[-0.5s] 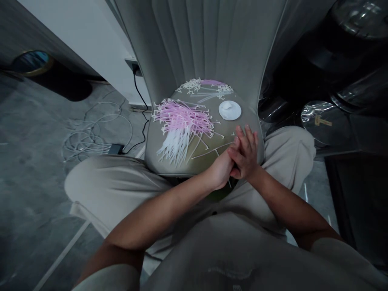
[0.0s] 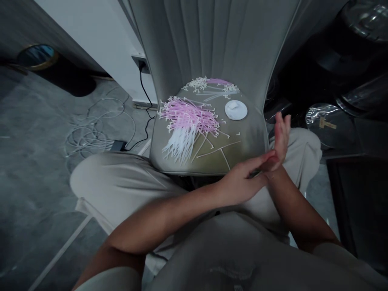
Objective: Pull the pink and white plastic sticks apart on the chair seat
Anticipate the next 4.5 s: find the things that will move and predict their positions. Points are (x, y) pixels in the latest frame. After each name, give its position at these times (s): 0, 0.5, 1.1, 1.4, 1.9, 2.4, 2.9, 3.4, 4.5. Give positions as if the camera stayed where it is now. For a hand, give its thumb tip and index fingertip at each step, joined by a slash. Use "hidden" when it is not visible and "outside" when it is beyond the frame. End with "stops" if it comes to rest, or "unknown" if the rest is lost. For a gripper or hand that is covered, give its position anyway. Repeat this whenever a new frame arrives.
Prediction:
left hand: (277, 174)/(280, 154) (266, 160)/(268, 159) (257, 166)/(266, 148) (257, 170)/(267, 149) (252, 178)/(264, 149) (253, 181)/(261, 151) (259, 183)/(259, 151) (252, 171)/(252, 161) (251, 172)/(240, 176)

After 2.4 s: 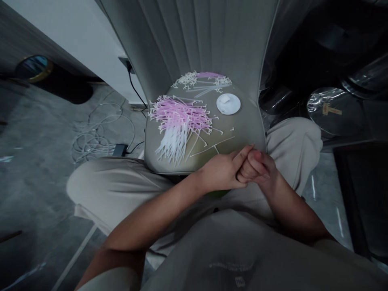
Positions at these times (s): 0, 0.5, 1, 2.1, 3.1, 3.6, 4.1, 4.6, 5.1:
small white T-shaped plastic connector: (232, 129) (232, 129) (232, 129) (232, 129) (232, 129) (239, 130) (237, 134) (237, 138) (240, 136)
left hand: (247, 178)/(254, 146) (251, 181)/(251, 146) (247, 168)/(246, 157) (246, 168)/(236, 173) (228, 144)/(229, 139) (233, 137)/(232, 126) (237, 138)/(236, 131) (238, 142)/(234, 137) (236, 141)/(236, 138)
right hand: (256, 152)/(266, 174) (258, 154)/(265, 175) (249, 126)/(241, 122) (248, 122)/(245, 133) (233, 132)/(231, 128) (240, 127)/(238, 128) (238, 132)/(237, 137) stops

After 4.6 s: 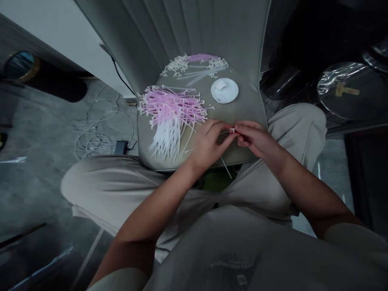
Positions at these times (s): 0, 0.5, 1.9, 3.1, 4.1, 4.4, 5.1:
small white T-shaped plastic connector: (233, 130) (236, 128) (236, 120) (231, 126) stops
left hand: (235, 134)/(231, 129) (232, 133)/(232, 130) (230, 124)/(232, 126) (229, 130)/(232, 131) stops
right hand: (234, 127)/(233, 132) (237, 126)/(235, 130) (238, 116)/(235, 122) (232, 123)/(229, 123) stops

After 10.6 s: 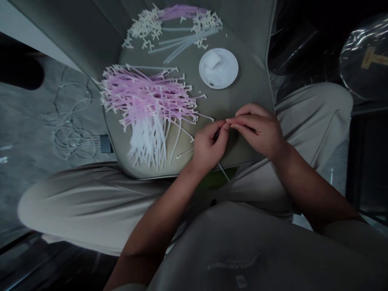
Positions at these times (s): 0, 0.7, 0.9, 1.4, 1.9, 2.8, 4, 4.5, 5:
small white T-shaped plastic connector: (227, 122) (230, 123) (233, 120) (229, 126) (227, 128) (228, 129) (228, 130) stops
left hand: (229, 126)/(233, 126) (230, 128)/(232, 131) (231, 131)/(232, 134) (227, 133)/(227, 141) (228, 133)/(225, 143) (227, 132)/(227, 141) (226, 133)/(227, 142) (228, 135)/(227, 141) (223, 138)/(221, 139)
right hand: (234, 125)/(225, 123) (232, 124)/(230, 127) (234, 120)/(234, 127) (229, 124)/(235, 136) (227, 127)/(233, 138) (228, 123)/(237, 138) (224, 126)/(236, 138) (227, 127)/(238, 138) (226, 130)/(237, 140)

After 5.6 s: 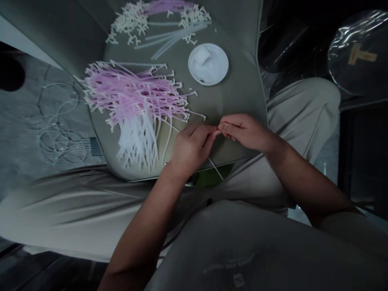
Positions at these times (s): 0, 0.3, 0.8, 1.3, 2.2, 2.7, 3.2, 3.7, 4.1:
left hand: (219, 134)/(217, 132) (219, 131)/(218, 128) (219, 128)/(216, 126) (209, 125)/(214, 120) (214, 128)/(214, 130) stops
right hand: (217, 125)/(227, 137) (219, 121)/(227, 134) (217, 118)/(226, 132) (220, 120)/(221, 131) (219, 122)/(225, 133) stops

